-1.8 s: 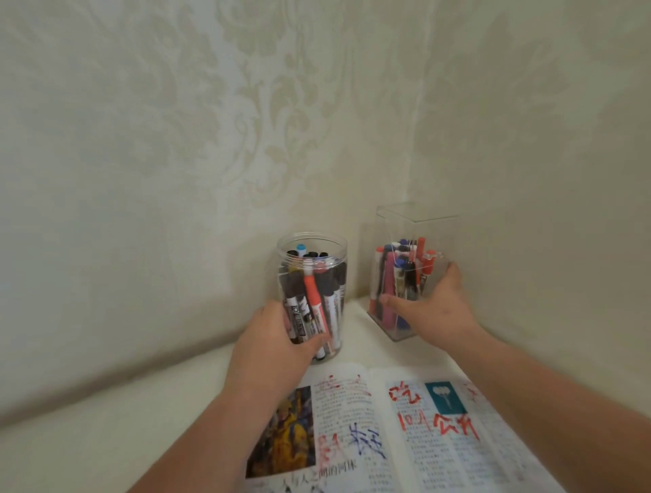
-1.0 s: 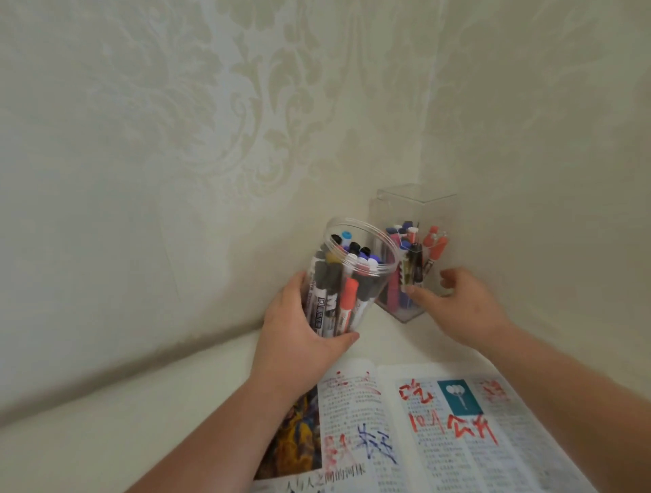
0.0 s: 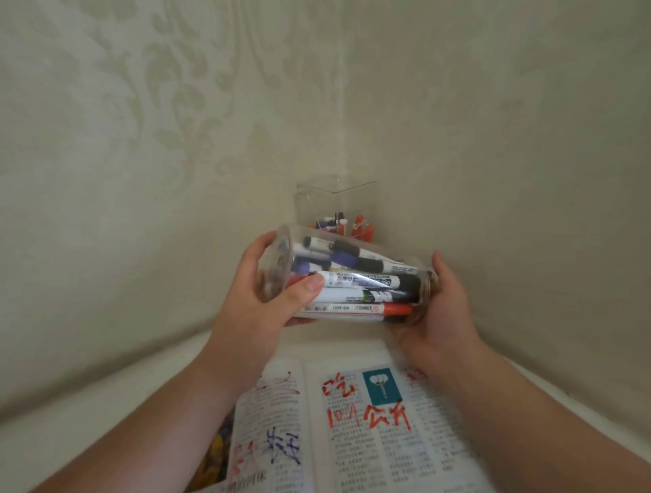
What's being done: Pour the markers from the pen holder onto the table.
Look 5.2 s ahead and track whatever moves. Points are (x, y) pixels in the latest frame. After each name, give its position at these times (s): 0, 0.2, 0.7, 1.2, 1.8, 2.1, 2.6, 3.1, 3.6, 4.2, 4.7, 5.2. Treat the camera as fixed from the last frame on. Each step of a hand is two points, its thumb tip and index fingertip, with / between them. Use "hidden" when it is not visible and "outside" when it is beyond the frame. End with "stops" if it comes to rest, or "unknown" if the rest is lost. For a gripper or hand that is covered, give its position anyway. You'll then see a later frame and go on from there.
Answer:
clear round plastic jar: (348, 278) (357, 281) (289, 320) (258, 315) (220, 304) (189, 296) (170, 279) (261, 299) (308, 284) (350, 236) (268, 268) (208, 249)
yellow double-ended marker: hidden hidden (377, 307) (359, 335) (342, 319) (347, 318) (339, 331) (366, 352) (399, 378) stops
bunch of whiteboard markers: (354, 280) (362, 286) (320, 316) (305, 316) (298, 315) (292, 315) (331, 316) (338, 332) (346, 328) (346, 328) (339, 321) (337, 318)
white marker with black cap: hidden hidden hidden hidden hidden (291, 315) (310, 354) (317, 342) (314, 372) stops
black marker with red ends: hidden hidden hidden hidden hidden (311, 337) (297, 321) stops
left hand: (328, 282)/(288, 228) (318, 294)/(293, 238) (263, 328)/(242, 272) (224, 297)/(194, 260) (181, 289)/(161, 261) (144, 281)/(133, 258) (119, 271)/(96, 253) (203, 299)/(187, 264) (286, 279)/(248, 221) (359, 265)/(322, 178) (242, 301)/(205, 214) (168, 268)/(118, 213)
right hand: (430, 254)/(383, 261) (428, 264)/(394, 265) (380, 271)/(375, 281) (370, 286)/(372, 274) (332, 336)/(340, 284) (344, 333)/(344, 283) (337, 330)/(337, 277) (331, 347)/(326, 307) (361, 332)/(379, 246) (438, 243)/(400, 247) (368, 277)/(358, 276) (350, 293)/(352, 278)

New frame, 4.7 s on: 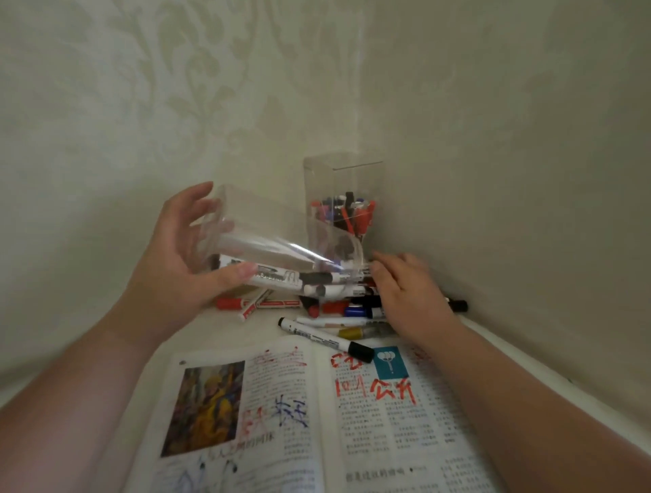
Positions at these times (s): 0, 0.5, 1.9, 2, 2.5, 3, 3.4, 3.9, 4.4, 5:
clear round plastic jar: (280, 242) (217, 219) (339, 254) (337, 255) (324, 239) (264, 251) (317, 278) (268, 259) (251, 221) (301, 253)
bunch of whiteboard markers: (346, 300) (343, 297) (361, 326) stops
white marker with black cap: hidden (232, 247) (313, 273) (312, 275) (318, 270) (275, 278) (310, 300) (368, 239) (360, 273) (360, 273)
white marker with black cap: hidden hidden (333, 270) (337, 274) (369, 264) (369, 271) hidden hidden hidden hidden
left hand: (253, 273)/(217, 184) (181, 235)/(130, 178) (304, 250)/(281, 204) (306, 248)/(281, 206) (285, 236)/(267, 203) (215, 244)/(221, 247) (263, 268)/(264, 261) (223, 251)/(232, 257) (194, 253)/(253, 264) (317, 317)/(265, 250)
right hand: (377, 259)/(366, 257) (357, 274)/(359, 259) (354, 304)/(358, 273) (357, 304)/(358, 269) (382, 279)/(379, 272) (385, 273)/(373, 263) (331, 324)/(328, 309) (390, 263)/(394, 259) (380, 274)/(374, 254) (311, 306)/(316, 257)

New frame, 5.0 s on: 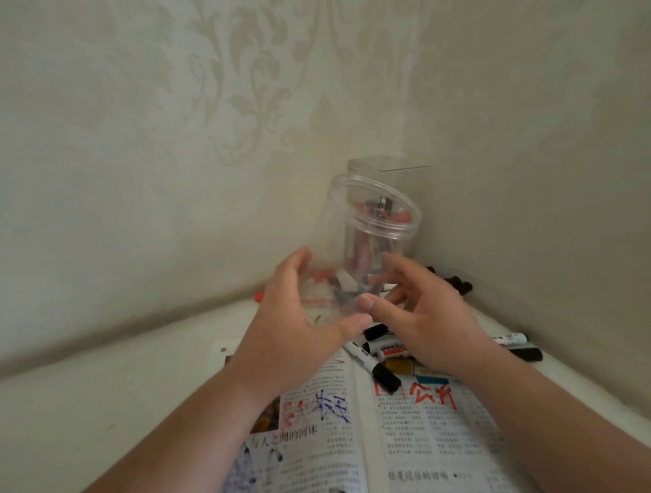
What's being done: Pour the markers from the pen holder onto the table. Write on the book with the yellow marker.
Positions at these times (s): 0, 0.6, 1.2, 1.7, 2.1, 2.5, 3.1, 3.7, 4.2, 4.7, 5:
clear round plastic jar: (358, 249) (222, 250) (180, 292) stops
yellow double-ended marker: (407, 367) (407, 367) (407, 367) (444, 370) (423, 354) (408, 337) (421, 330) (398, 312) (400, 315) (470, 290) (438, 296)
large yellow marker cap: hidden hidden hidden hidden hidden hidden (386, 327) (362, 327) (358, 330) (354, 333) (361, 333)
small yellow marker cap: hidden hidden hidden hidden hidden hidden hidden (438, 293) (433, 296) (518, 255) (496, 276)
white marker with black cap: (368, 364) (368, 364) (368, 364) (346, 341) (327, 328) (313, 329) (311, 323) (290, 320) stops
left hand: (367, 314)/(314, 246) (255, 278)/(190, 231) (214, 336)/(168, 307) (403, 436)/(392, 375) (396, 467)/(389, 364) (386, 408)/(373, 362) (365, 337)/(351, 338) (380, 326)/(387, 308) (390, 325)/(396, 331) (359, 342)/(382, 315) (377, 349)/(378, 298)
right hand: (363, 302)/(367, 255) (417, 282)/(420, 296) (462, 362)/(476, 339) (447, 374)/(448, 366) (440, 358)/(433, 345) (413, 333)/(393, 317) (425, 336)/(424, 333) (386, 309)/(381, 306) (381, 314)/(389, 314) (465, 279)/(476, 279) (441, 285)/(414, 281)

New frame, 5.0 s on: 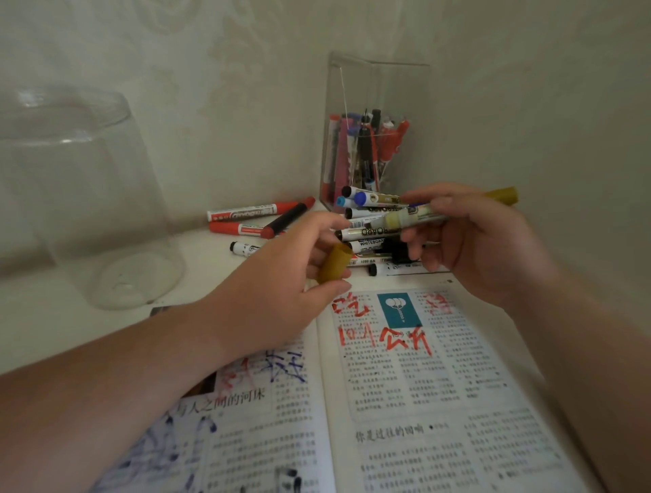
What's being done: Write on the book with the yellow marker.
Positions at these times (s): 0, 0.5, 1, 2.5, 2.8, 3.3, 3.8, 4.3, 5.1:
yellow double-ended marker: (435, 212) (440, 207) (466, 196) (421, 309) (423, 323) (430, 310) (443, 168) (416, 214) (378, 243)
large yellow marker cap: (335, 263) (340, 267) (333, 286) (333, 291) (333, 291) (342, 284) (345, 291) (353, 293) (357, 306)
small yellow marker cap: (500, 197) (498, 188) (520, 159) (452, 270) (451, 275) (454, 264) (477, 107) (453, 175) (396, 194)
left hand: (352, 282)/(357, 222) (362, 284)/(362, 246) (357, 297)/(372, 273) (356, 301)/(366, 278) (357, 300)/(367, 277) (356, 298)/(355, 267) (356, 304)/(364, 231) (361, 302)/(367, 225) (367, 295)/(369, 230)
right hand: (432, 209)/(401, 204) (401, 220)/(406, 216) (413, 214)/(418, 215) (365, 334)/(394, 338) (375, 355)/(398, 353) (387, 347)/(407, 343) (399, 206)/(412, 208) (379, 225)/(384, 236) (360, 226)/(359, 229)

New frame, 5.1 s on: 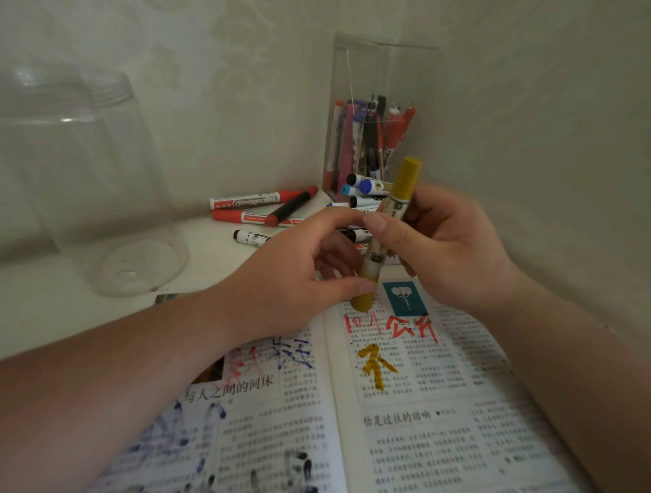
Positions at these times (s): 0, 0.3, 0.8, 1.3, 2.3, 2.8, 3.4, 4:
yellow double-ended marker: (387, 230) (380, 236) (376, 242) (409, 196) (379, 221) (381, 222) (383, 222) (497, 193)
large yellow marker cap: (364, 293) (364, 296) (364, 297) (386, 252) (417, 200) (421, 201) (427, 202) (533, 148)
small yellow marker cap: (406, 179) (394, 186) (386, 196) (430, 141) hidden hidden (324, 247) (334, 229)
left hand: (374, 282)/(377, 216) (376, 285)/(375, 217) (374, 291)/(371, 219) (358, 254)/(352, 200) (361, 243)/(362, 240) (367, 244)/(374, 234) (352, 257)/(363, 210) (362, 228)/(359, 246)
right hand: (369, 211)/(367, 215) (359, 224)/(351, 217) (350, 240)/(341, 231) (383, 216)/(377, 223) (387, 214)/(379, 215) (391, 216)/(376, 216) (382, 215)/(378, 215) (475, 159)/(489, 185)

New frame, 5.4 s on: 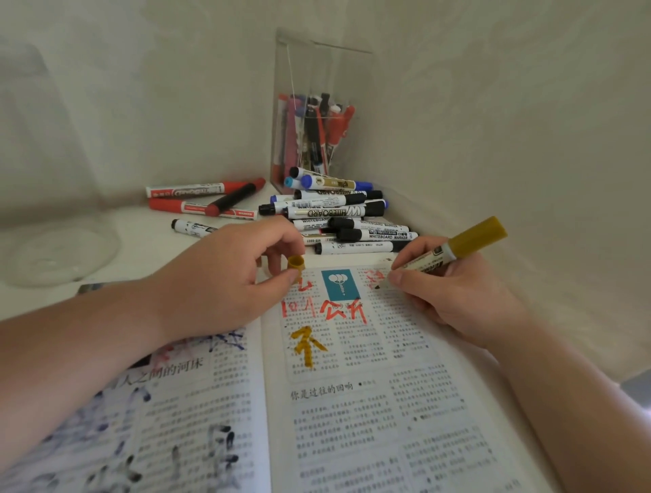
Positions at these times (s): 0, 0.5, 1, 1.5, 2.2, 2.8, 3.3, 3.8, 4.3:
yellow double-ended marker: (442, 254) (415, 267) (392, 290) (398, 282) (401, 290) (409, 277) (411, 276) (359, 132) (322, 217)
large yellow marker cap: (477, 237) (459, 255) (423, 264) (437, 266) (429, 257) (439, 249) (433, 243) (384, 78) (338, 181)
small yellow marker cap: (296, 264) (296, 273) (294, 271) (294, 273) (293, 274) (293, 274) (296, 276) stops
left hand: (300, 272)/(310, 257) (304, 283)/(306, 269) (306, 282)/(303, 270) (307, 283)/(304, 269) (305, 281)/(302, 270) (301, 284)/(311, 259) (304, 285)/(317, 246) (315, 287)/(316, 222) (308, 288)/(295, 235)
right hand: (380, 276)/(395, 271) (372, 276)/(366, 267) (352, 313)/(352, 309) (346, 295)/(345, 290) (348, 325)/(357, 323) (350, 306)/(368, 309) (358, 310)/(376, 313) (309, 177)/(323, 183) (287, 242)/(285, 242)

